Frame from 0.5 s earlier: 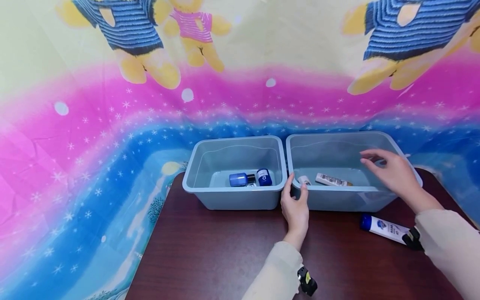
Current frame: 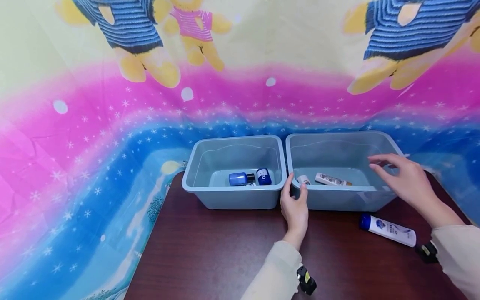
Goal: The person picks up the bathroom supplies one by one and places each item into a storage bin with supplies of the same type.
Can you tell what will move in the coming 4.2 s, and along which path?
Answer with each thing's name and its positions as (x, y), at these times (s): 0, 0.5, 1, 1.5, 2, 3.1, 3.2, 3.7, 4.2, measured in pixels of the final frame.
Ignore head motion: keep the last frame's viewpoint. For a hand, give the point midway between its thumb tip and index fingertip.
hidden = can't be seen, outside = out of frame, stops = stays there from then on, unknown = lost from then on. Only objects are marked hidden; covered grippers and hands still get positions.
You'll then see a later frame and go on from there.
right hand: (374, 164) (385, 171) (395, 182) (399, 189) (404, 197) (405, 215) (405, 216) (399, 221) (395, 222)

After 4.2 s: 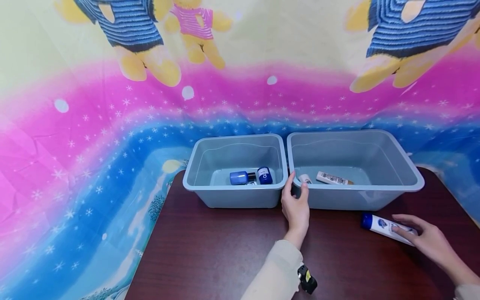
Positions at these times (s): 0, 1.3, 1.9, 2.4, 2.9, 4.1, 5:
right hand: (396, 222) (387, 224) (386, 226) (387, 226) (393, 226) stops

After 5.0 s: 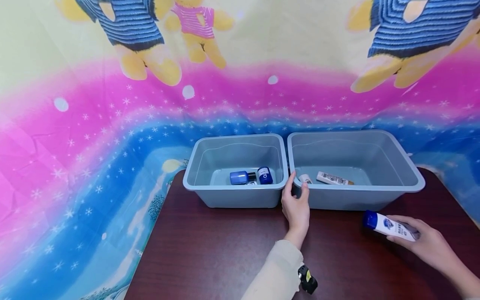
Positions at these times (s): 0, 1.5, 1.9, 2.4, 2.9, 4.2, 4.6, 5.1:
white bottle with blue cap: (391, 227) (382, 218) (380, 215) (378, 208) (375, 200) (366, 179) (363, 174) (361, 169)
right hand: (392, 227) (383, 220) (381, 217) (378, 211) (376, 203) (369, 183) (366, 177) (364, 173)

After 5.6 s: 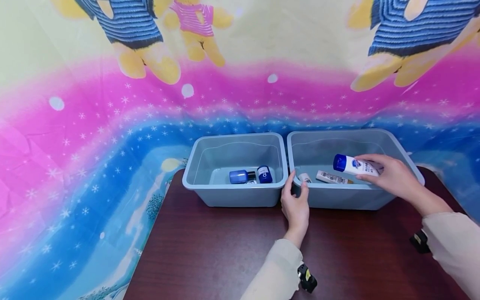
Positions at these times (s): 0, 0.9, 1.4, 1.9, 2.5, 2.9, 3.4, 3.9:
white bottle with blue cap: (357, 167) (351, 168) (349, 170) (349, 172) (338, 183) stops
right hand: (361, 169) (355, 170) (351, 171) (351, 172) (352, 165) (354, 163) (363, 162) (371, 165)

